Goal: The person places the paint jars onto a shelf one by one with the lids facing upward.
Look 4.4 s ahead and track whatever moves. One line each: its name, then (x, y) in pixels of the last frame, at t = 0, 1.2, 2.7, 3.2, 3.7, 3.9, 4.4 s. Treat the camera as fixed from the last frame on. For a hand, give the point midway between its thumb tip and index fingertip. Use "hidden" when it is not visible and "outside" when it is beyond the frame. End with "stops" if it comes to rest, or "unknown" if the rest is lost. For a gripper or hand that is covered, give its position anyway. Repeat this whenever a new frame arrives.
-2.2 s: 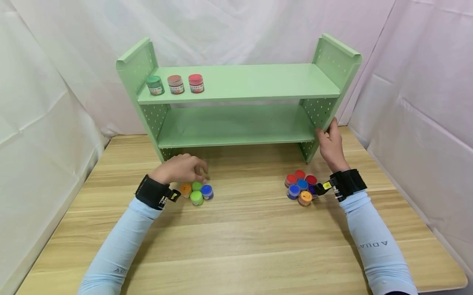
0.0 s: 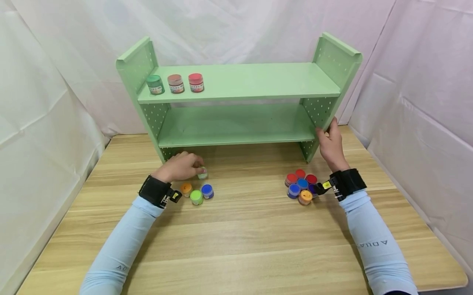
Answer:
light green paint jar: (202, 174) (204, 171) (213, 162) (212, 153) (211, 141) (211, 133) (215, 111)
left hand: (204, 171) (205, 171) (214, 162) (212, 155) (210, 141) (210, 135) (216, 111)

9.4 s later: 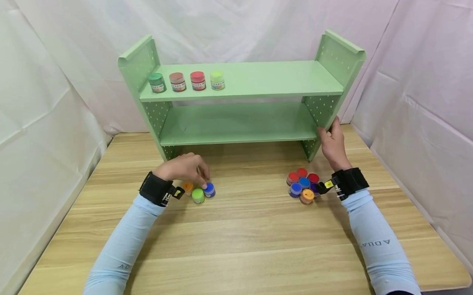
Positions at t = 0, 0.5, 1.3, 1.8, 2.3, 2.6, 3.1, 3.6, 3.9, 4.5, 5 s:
blue paint jar: (209, 190) (211, 189) (215, 185) (211, 173) (210, 170) (210, 171) (210, 171) (212, 169) (216, 163) (222, 158) (225, 147)
left hand: (206, 186) (209, 187) (216, 186) (212, 173) (212, 170) (212, 172) (212, 173) (215, 169) (218, 165) (223, 160) (227, 150)

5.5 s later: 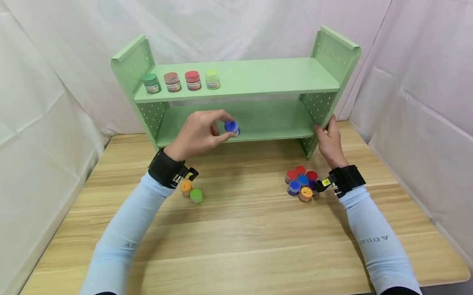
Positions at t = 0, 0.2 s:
blue paint jar: (232, 129) (233, 117)
left hand: (233, 130) (234, 119)

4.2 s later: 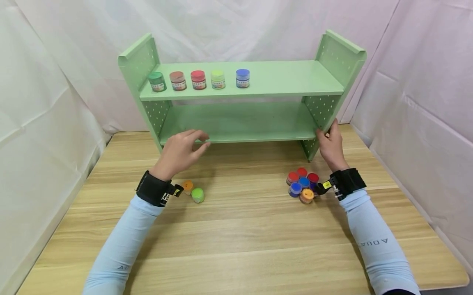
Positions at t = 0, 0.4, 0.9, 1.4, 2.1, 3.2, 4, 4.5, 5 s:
orange paint jar: (188, 188) (188, 188) (188, 188) (188, 188) (190, 187) (207, 172) (211, 171) (210, 167) (213, 159)
left hand: (208, 143) (204, 157) (195, 168) (189, 181) (189, 187) (207, 172) (212, 172) (212, 167) (215, 161)

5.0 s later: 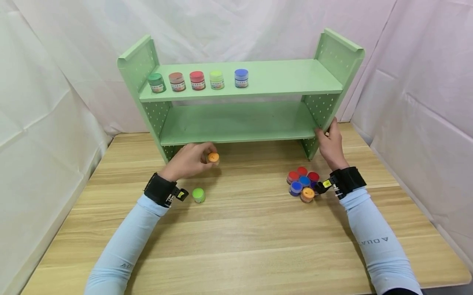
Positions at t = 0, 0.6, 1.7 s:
orange paint jar: (213, 159) (227, 146) (261, 82)
left hand: (215, 161) (229, 148) (264, 81)

